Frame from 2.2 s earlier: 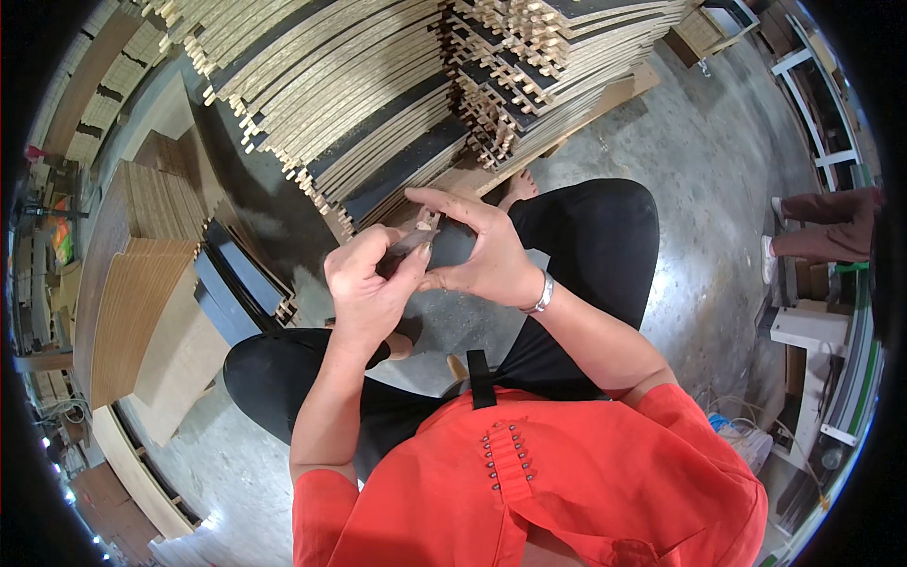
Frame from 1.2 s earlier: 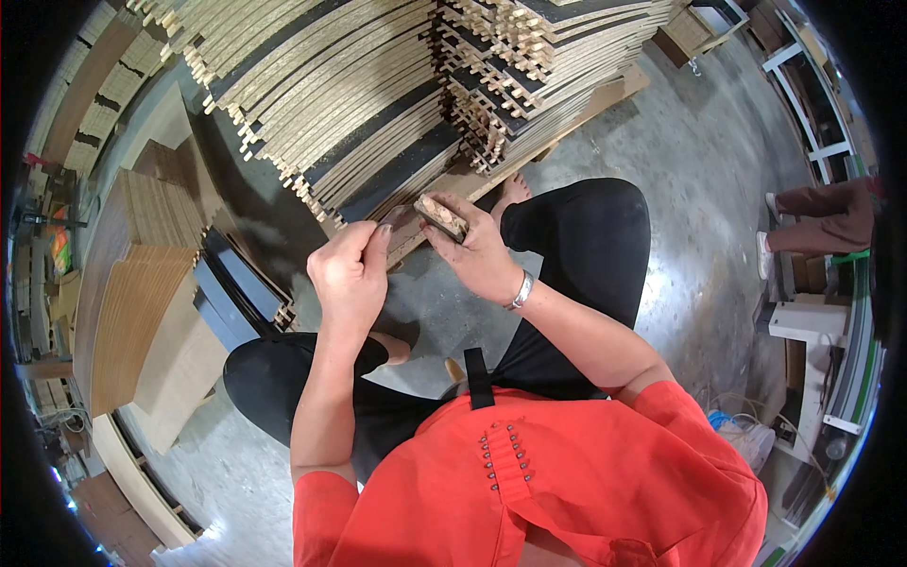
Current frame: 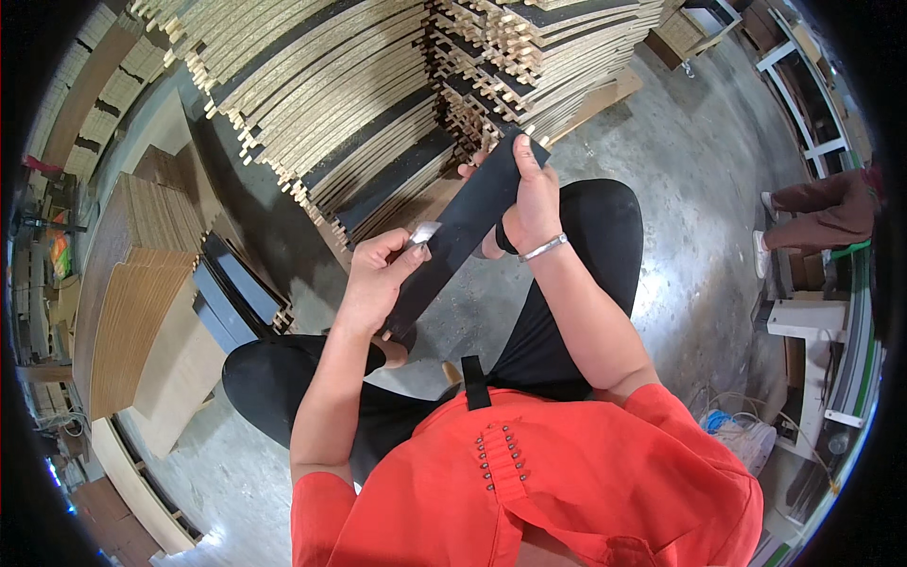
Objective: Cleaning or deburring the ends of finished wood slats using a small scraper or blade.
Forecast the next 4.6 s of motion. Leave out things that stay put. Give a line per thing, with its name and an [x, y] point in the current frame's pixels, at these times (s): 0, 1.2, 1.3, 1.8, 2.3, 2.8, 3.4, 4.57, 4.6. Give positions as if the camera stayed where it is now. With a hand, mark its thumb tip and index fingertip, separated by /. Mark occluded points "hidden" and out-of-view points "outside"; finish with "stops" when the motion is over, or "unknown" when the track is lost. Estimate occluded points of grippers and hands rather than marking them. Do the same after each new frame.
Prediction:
small metal scraper blade: [422, 234] [316, 215] [312, 209] [388, 202] [330, 162] [422, 208] [347, 176] hidden hidden
black wood slat with dowels: [461, 227] [381, 238] [379, 229] [393, 210] [400, 205] [400, 202] [408, 203] stops
left hand: [425, 253]/[428, 256] [323, 222]/[328, 225] [319, 220]/[317, 219] [365, 226]/[374, 204] [324, 184]/[331, 164] [392, 222]/[409, 206] [337, 188]/[337, 178] [388, 193]/[392, 196] [404, 207]/[407, 209]
right hand: [517, 138]/[500, 149] [422, 270]/[410, 269] [426, 256]/[411, 259] [460, 219]/[437, 232] [457, 217]/[438, 229] [481, 200]/[440, 226] [478, 195]/[440, 220] [492, 191]/[445, 214] [491, 193]/[451, 211]

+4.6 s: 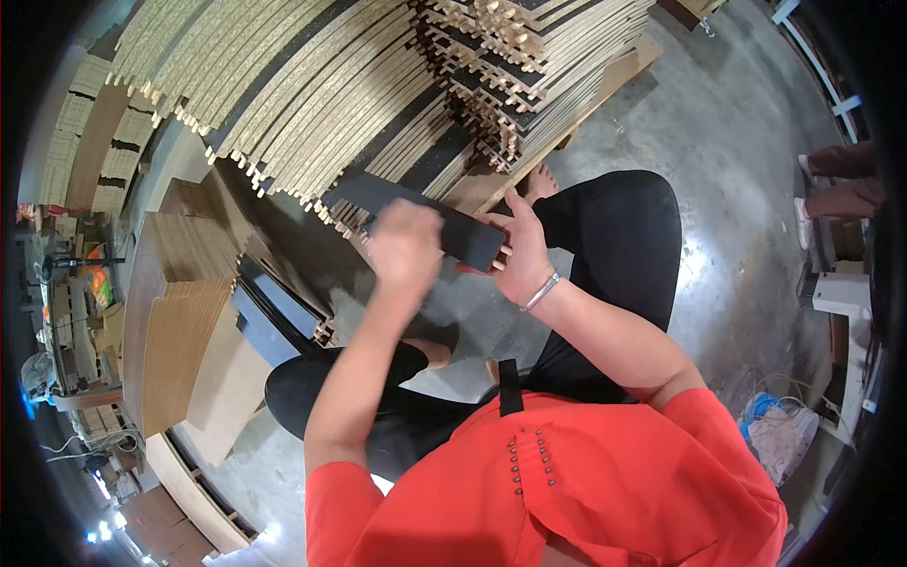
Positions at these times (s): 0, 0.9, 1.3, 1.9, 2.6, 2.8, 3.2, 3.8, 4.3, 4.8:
small metal scraper blade: hidden [354, 207] [339, 252] [255, 337] [265, 303] [298, 300] [311, 299] [317, 300] [321, 295] [361, 223]
black wood slat with dowels: [425, 215] [409, 226] [350, 283] [252, 347] stops
black wood slat with dowels: hidden hidden hidden hidden [219, 2] outside [248, 11] [360, 180] [427, 249] [413, 226]
left hand: [421, 218]/[425, 220] [351, 226]/[350, 223] [339, 270]/[339, 266] [252, 346]/[253, 345] [268, 320]/[267, 321] [296, 319]/[293, 314] [305, 315]/[301, 311] [312, 317]/[308, 315] [315, 311]/[310, 309] [360, 248]/[364, 247]
right hand: [511, 192]/[473, 214] [458, 247]/[456, 251] [428, 309]/[441, 321] [456, 291]/[452, 299] outside outside outside [439, 202]/[438, 166] [434, 291]/[442, 259] [452, 237]/[440, 235]

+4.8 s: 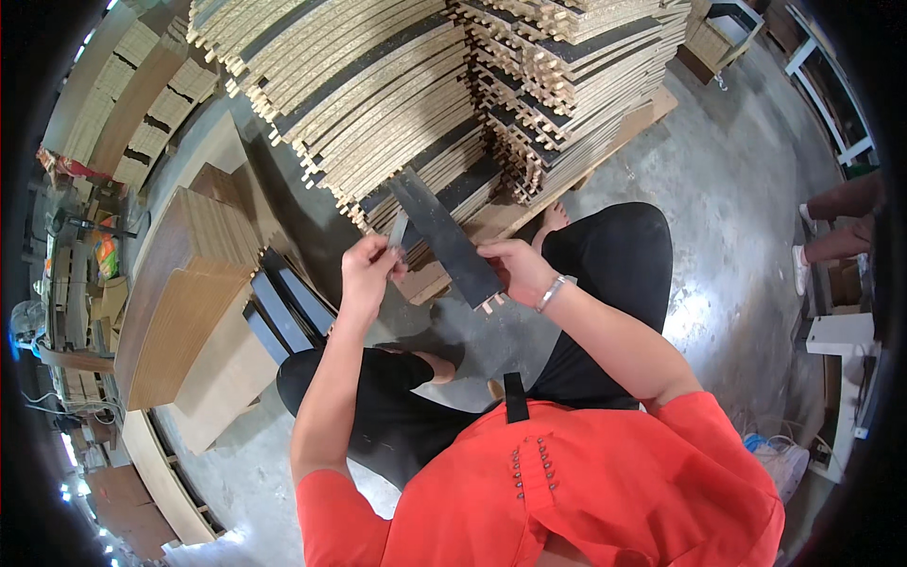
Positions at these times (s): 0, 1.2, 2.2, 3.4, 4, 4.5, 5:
small metal scraper blade: [398, 230] [529, 267] [400, 174] [493, 225] [489, 242] [483, 229] [503, 256]
black wood slat with dowels: [445, 238] [465, 222] stops
left hand: [394, 252]/[397, 252] [495, 264]/[494, 267] [398, 188]/[399, 190] [488, 248]/[487, 246] [479, 262]/[480, 244] [471, 256]/[482, 238] [483, 272]/[496, 251]
right hand: [478, 252]/[467, 251] [542, 223]/[505, 239] [543, 219]/[502, 233] [554, 206]/[511, 220] [543, 210]/[510, 220] stops

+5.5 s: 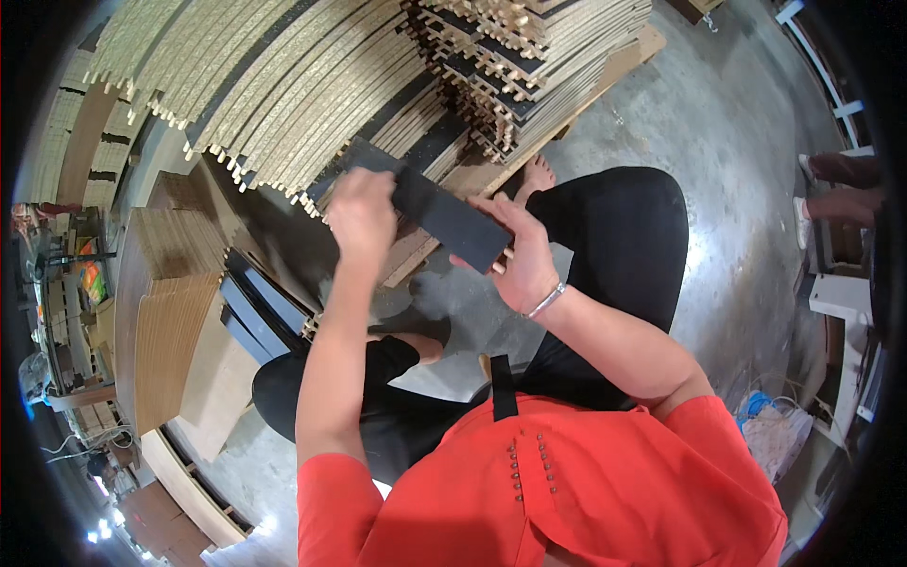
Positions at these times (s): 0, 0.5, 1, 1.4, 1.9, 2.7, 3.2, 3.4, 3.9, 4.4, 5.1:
small metal scraper blade: [398, 173] [371, 157] [349, 145] [344, 186] [401, 214] [384, 209] [437, 220] [421, 271] [449, 295] [481, 310] [468, 305]
black wood slat with dowels: [428, 204] [429, 205] [414, 220] [413, 241] [423, 264] [469, 235] [486, 228] [492, 224] [486, 218] stops
left hand: [389, 189]/[391, 181] [364, 172]/[371, 167] [344, 161]/[346, 160] [342, 197]/[343, 191] [392, 226]/[388, 222] [374, 227]/[372, 227] [425, 234]/[429, 235] [400, 284]/[399, 283] [450, 306]/[443, 310] [474, 311]/[468, 319] [465, 308]/[457, 318]
right hand: [499, 198]/[471, 202] [482, 233]/[469, 220] [466, 257]/[461, 251] [453, 305]/[442, 285] [428, 289]/[412, 270] [487, 173]/[469, 183] [506, 176]/[468, 194] [515, 175]/[481, 185] [513, 176]/[485, 179] stops

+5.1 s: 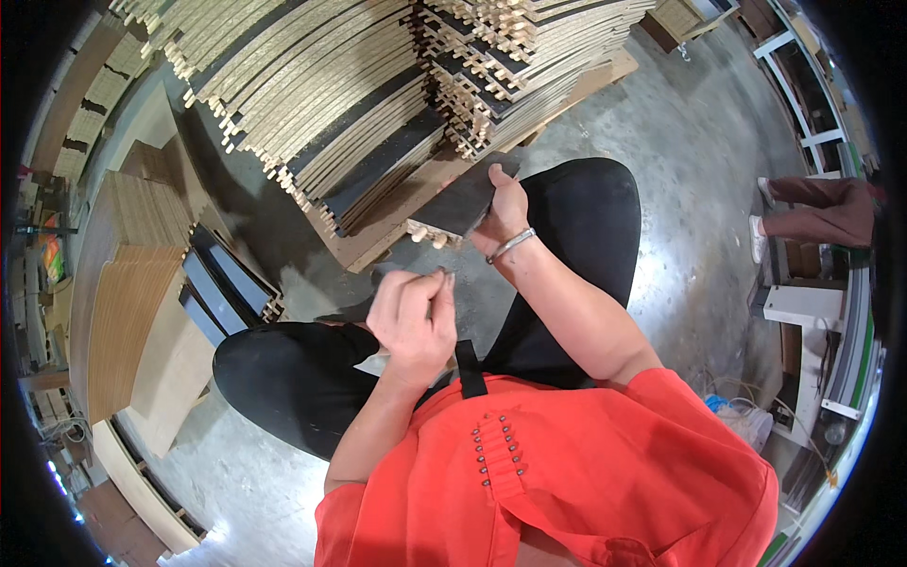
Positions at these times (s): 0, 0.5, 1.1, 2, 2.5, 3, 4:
small metal scraper blade: [444, 271] [434, 267] [438, 272] [445, 275] [204, 374] [208, 335] [251, 280]
black wood slat with dowels: [462, 200] [460, 198] [464, 199] [453, 177] [191, 293] [212, 317] [215, 295]
left hand: [440, 275]/[434, 282] [434, 273]/[426, 278] [437, 277]/[430, 279] [436, 291]/[429, 279] [213, 385]/[209, 383] [211, 340]/[211, 339] [248, 292]/[243, 290]
right hand: [488, 167]/[465, 163] [495, 166]/[465, 164] [492, 165]/[465, 165] [457, 173]/[427, 175] [395, 246]/[371, 251] [410, 222]/[403, 225] outside

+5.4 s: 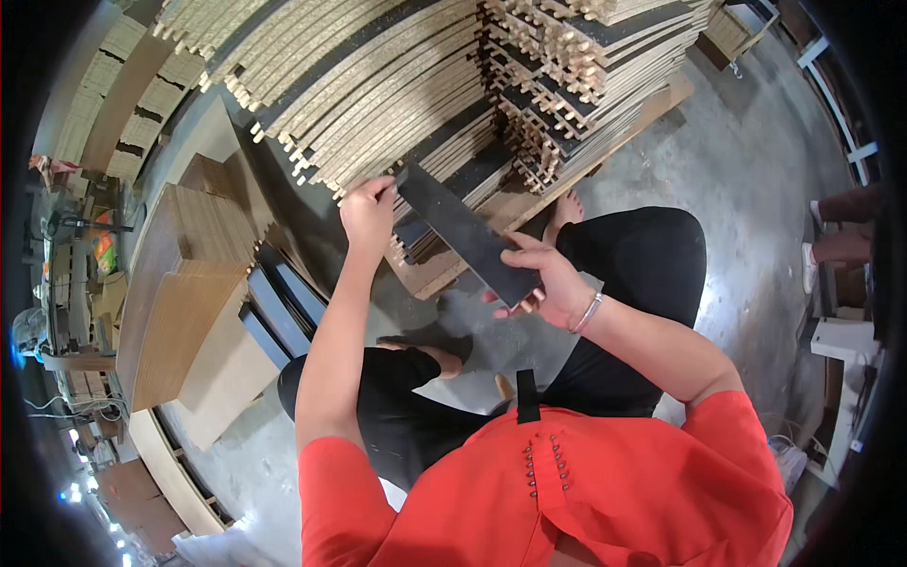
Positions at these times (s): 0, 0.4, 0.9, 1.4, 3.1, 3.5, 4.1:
small metal scraper blade: [400, 179] [415, 202] [435, 233] [458, 269] [455, 250] [448, 263] [448, 263]
black wood slat with dowels: [465, 234] [470, 224] [473, 219] [464, 231] [440, 241] [437, 248] [434, 246]
left hand: [391, 194]/[390, 184] [493, 253]/[493, 255] [507, 256]/[508, 259] [455, 276]/[462, 275] [450, 260]/[452, 261] [447, 273]/[447, 272] [447, 273]/[448, 271]
right hand: [497, 265]/[478, 250] [542, 218]/[507, 240] [564, 204]/[512, 237] [530, 220]/[495, 252] [622, 340]/[632, 298] [380, 502]/[381, 493] [387, 469]/[388, 460]

